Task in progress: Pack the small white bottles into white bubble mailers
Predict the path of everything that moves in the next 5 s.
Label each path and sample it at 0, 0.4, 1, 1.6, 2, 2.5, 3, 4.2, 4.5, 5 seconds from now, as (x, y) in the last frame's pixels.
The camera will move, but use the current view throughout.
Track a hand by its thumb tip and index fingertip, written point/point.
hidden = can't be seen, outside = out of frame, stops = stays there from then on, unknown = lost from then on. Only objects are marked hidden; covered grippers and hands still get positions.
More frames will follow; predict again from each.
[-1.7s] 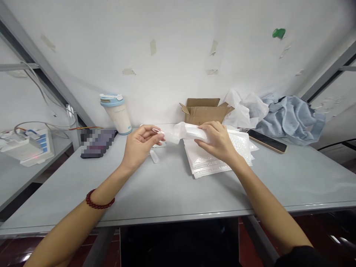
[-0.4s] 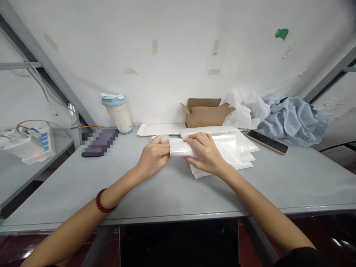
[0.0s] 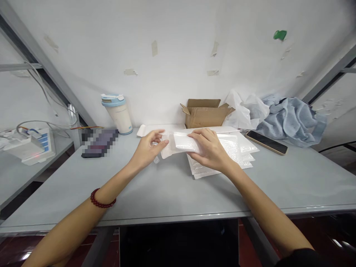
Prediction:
white bubble mailer: (199, 143) (198, 143) (200, 146) (206, 146) (210, 121) (213, 128) stops
white bubble mailer: (164, 129) (164, 129) (164, 129) (164, 129) (164, 129) (164, 129) (164, 129) (166, 129) (160, 123) (156, 114)
left hand: (169, 141)/(168, 138) (168, 141)/(162, 154) (162, 137)/(167, 149) (173, 152)/(180, 150) (181, 131)/(180, 137) (193, 128)/(190, 131) (166, 129)/(166, 130) (157, 134)/(159, 136) (152, 124)/(154, 125) (142, 122)/(146, 123)
right hand: (189, 151)/(187, 137) (194, 147)/(183, 136) (192, 148)/(179, 142) (190, 148)/(185, 144) (199, 137)/(201, 118) (213, 132)/(211, 127) (213, 132)/(210, 131) (205, 133)/(204, 134) (202, 135)/(202, 136) (196, 140)/(200, 117)

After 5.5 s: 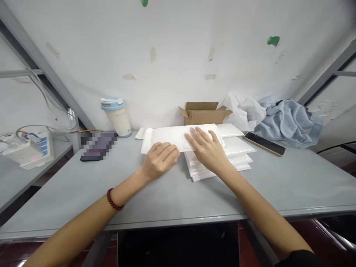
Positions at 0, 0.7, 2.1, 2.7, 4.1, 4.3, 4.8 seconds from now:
white bubble mailer: (184, 138) (198, 151) (201, 143) (201, 144) (199, 145) (201, 143) (202, 143)
small white bottle: hidden hidden (159, 157) (170, 142) hidden hidden hidden
left hand: (175, 154)/(178, 155) (175, 153)/(172, 151) (159, 159)/(164, 157) (165, 138)/(168, 136) (154, 143)/(160, 142) (149, 145)/(150, 145) (151, 147)/(151, 150)
right hand: (199, 143)/(186, 135) (186, 165)/(178, 138) (189, 151)/(188, 138) (191, 150)/(188, 138) (190, 151)/(186, 140) (192, 149)/(189, 139) (192, 148)/(190, 138)

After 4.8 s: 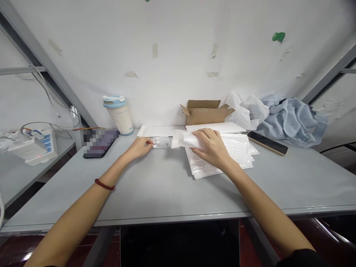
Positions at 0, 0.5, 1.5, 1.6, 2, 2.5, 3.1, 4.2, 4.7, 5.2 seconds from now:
white bubble mailer: (205, 141) (206, 141) (205, 149) (205, 148) (206, 142) (206, 141) (205, 141) (202, 150) (198, 155) (196, 146)
small white bottle: hidden hidden hidden hidden (161, 139) (162, 139) (168, 138) (176, 151) hidden hidden
left hand: (153, 145)/(153, 148) (157, 141)/(154, 146) (174, 153)/(172, 164) (174, 150)/(174, 159) (149, 138)/(150, 139) (154, 140)/(154, 143) (158, 139)/(157, 142) (181, 153)/(178, 150) (177, 156)/(169, 157) (168, 136)/(168, 140)
right hand: (194, 147)/(192, 136) (193, 147)/(192, 136) (188, 158)/(182, 147) (189, 157)/(183, 145) (195, 147)/(192, 136) (195, 147)/(191, 136) (195, 148)/(191, 136) (187, 157)/(182, 149) (181, 167)/(173, 150) (197, 148)/(183, 139)

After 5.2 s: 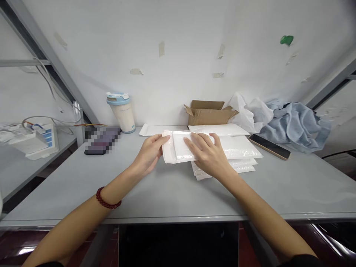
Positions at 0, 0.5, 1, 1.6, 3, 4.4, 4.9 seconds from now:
white bubble mailer: (200, 147) (208, 146) (210, 132) (217, 128) (222, 127) stops
white bubble mailer: (165, 129) (165, 129) (165, 129) (165, 129) (168, 129) (195, 117) (195, 119)
left hand: (172, 136)/(172, 140) (175, 149)/(185, 145) (181, 135)/(182, 139) (199, 126)/(196, 124) (168, 137)/(170, 136) (151, 117)/(152, 113) (162, 123)/(164, 121)
right hand: (200, 148)/(187, 139) (202, 144)/(191, 142) (208, 134)/(210, 124) (216, 134)/(219, 126) (213, 132)/(214, 133) (214, 133)/(204, 126) (209, 137)/(201, 119)

